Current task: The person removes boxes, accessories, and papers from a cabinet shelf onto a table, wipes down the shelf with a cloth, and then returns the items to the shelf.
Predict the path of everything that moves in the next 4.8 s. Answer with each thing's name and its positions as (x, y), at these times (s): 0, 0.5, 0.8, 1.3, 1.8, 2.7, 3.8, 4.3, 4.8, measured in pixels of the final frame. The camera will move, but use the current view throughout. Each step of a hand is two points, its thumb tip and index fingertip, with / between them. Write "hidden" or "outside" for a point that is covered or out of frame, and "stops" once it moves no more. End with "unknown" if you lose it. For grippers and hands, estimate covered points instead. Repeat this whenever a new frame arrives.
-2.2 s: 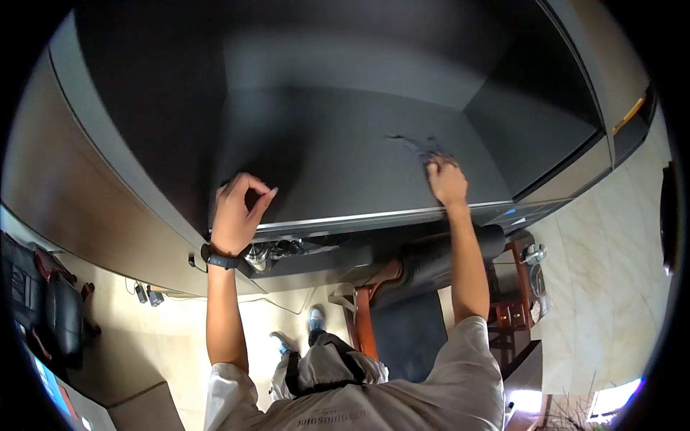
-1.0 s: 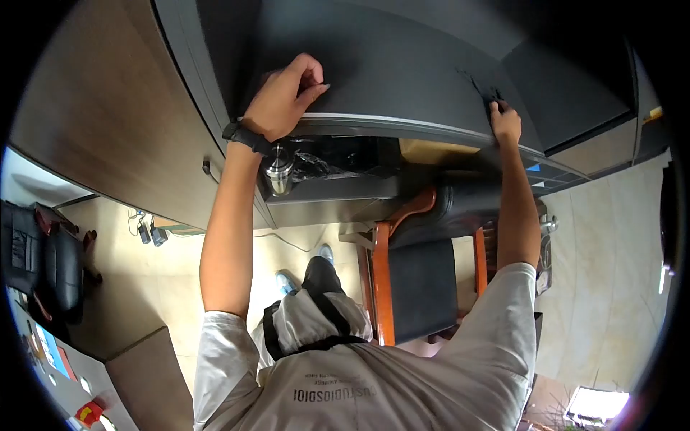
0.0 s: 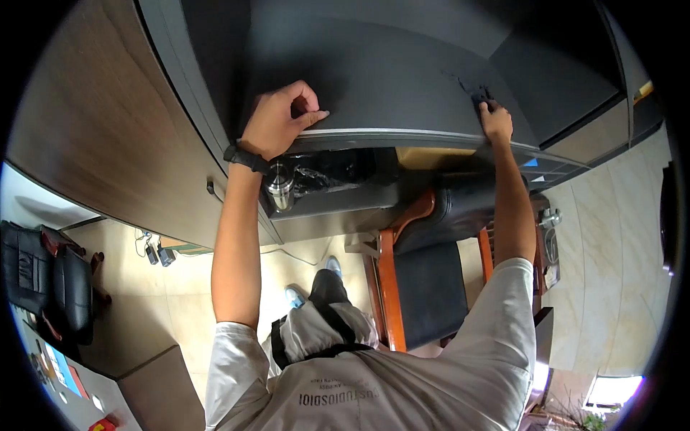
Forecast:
dark gray cloth: (483, 100) (482, 100) (483, 99) (481, 98) (482, 101) (431, 75) (464, 106) (486, 106) (483, 104)
left hand: (321, 114)/(309, 109) (315, 111)/(311, 98) (313, 110)/(308, 97) (317, 109)/(306, 100) (322, 120)/(306, 102) (319, 116)/(302, 101) (339, 109)/(332, 91) (339, 106)/(336, 89) (332, 105)/(336, 97)
right hand: (482, 101)/(489, 101) (482, 102)/(489, 101) (482, 102)/(489, 101) (481, 102)/(488, 100) (481, 103)/(488, 102) (434, 79)/(437, 71) (464, 107)/(467, 98) (487, 109)/(496, 110) (484, 111)/(494, 112)

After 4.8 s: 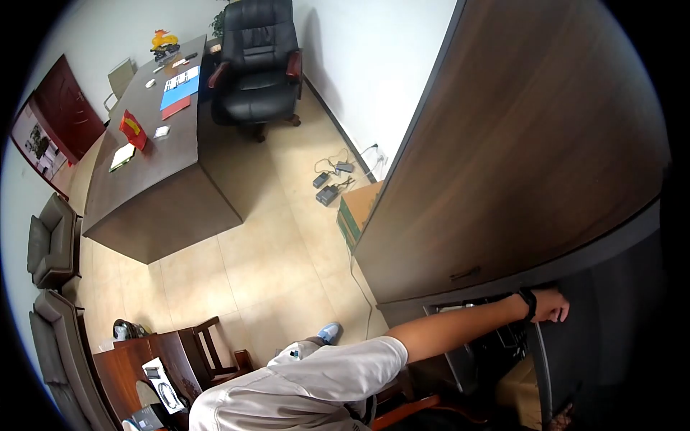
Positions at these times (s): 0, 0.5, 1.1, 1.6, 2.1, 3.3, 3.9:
dark gray cloth: (571, 399) (570, 399) (570, 402) (572, 393) (575, 383) hidden outside

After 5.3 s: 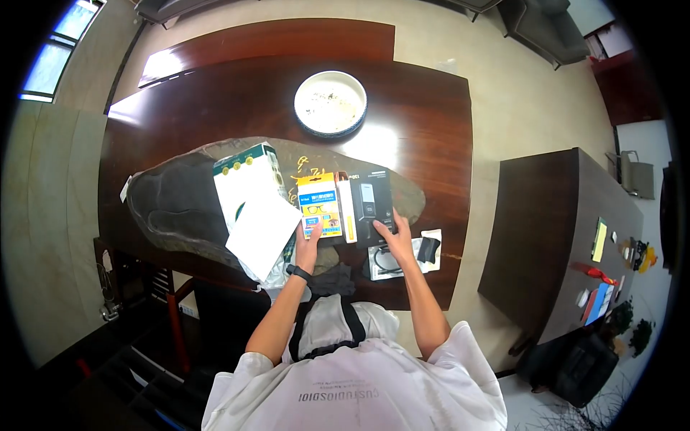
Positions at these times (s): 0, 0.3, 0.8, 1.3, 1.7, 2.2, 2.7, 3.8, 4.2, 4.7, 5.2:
stack of orange and black boxes: (346, 206) (350, 211) (339, 255) (268, 407) outside outside outside stops
left hand: (318, 223)/(312, 214) (324, 227)/(309, 213) (299, 300)/(275, 272) outside outside outside outside outside outside outside outside
right hand: (374, 224)/(387, 206) (379, 229)/(389, 212) (373, 280)/(381, 258) (294, 426)/(285, 410) outside outside outside outside stops

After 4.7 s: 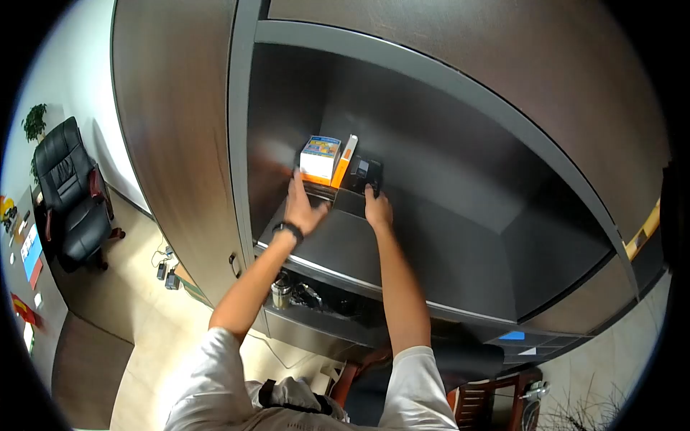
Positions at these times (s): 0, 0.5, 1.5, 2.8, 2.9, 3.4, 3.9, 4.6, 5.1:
stack of orange and black boxes: (340, 172) (342, 170) hidden hidden hidden hidden hidden (333, 143) (333, 143)
bagged cable with small charger box: outside outside outside outside outside outside outside (297, 424) (378, 201)
black pouch: hidden hidden outside outside outside outside outside (309, 325) (324, 172)
left hand: (326, 203)/(294, 166) (327, 198)/(315, 187) (275, 324)/(282, 328) outside outside outside outside (292, 329)/(304, 317) (326, 182)/(314, 158)
right hand: (368, 184)/(373, 192) (366, 180)/(374, 189) outside outside outside outside outside (297, 427)/outside (376, 225)/(403, 216)

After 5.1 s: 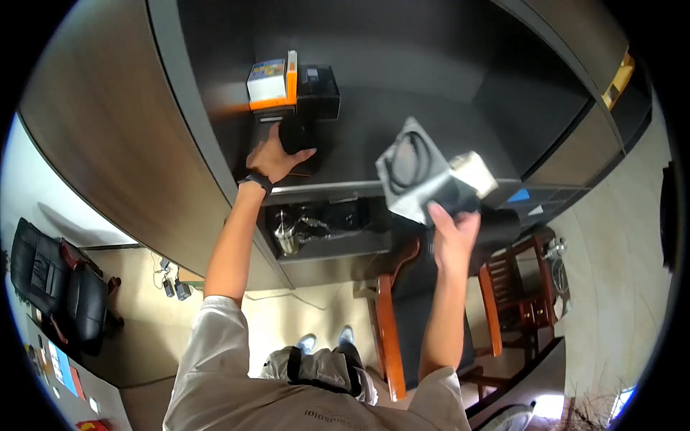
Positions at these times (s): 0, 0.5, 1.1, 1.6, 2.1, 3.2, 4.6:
bagged cable with small charger box: (426, 175) (375, 131) (392, 133) (414, 125) stops
black pouch: (296, 136) (307, 142) (349, 139) (389, 126) stops
white-green plastic package with paper: outside outside outside outside outside outside (476, 130)
left hand: (313, 153)/(279, 123) (315, 155)/(283, 132) (366, 155)/(345, 134) (383, 166)/(372, 145) (388, 167)/(379, 145) (339, 300)/(339, 293) (334, 163)/(337, 155)
right hand: (426, 207)/(452, 181) (402, 137)/(424, 123) (425, 129)/(449, 126) (426, 133)/(456, 125) (394, 420)/(404, 420) outside (485, 125)/(494, 127)

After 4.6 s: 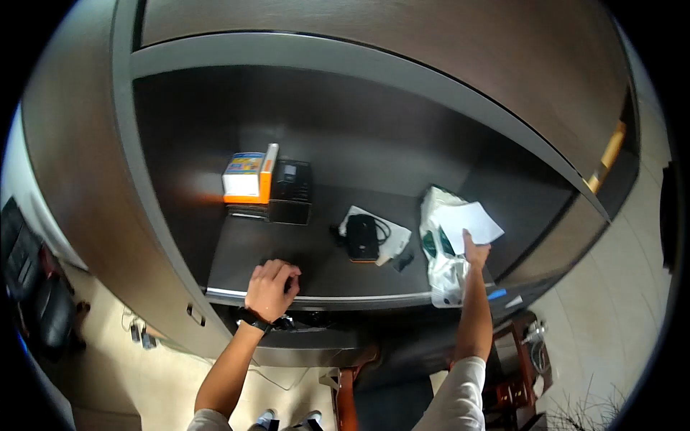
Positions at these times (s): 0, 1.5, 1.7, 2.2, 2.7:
left hand: (293, 280)/(296, 274) outside outside outside outside
right hand: (464, 231)/(473, 231) outside outside outside outside

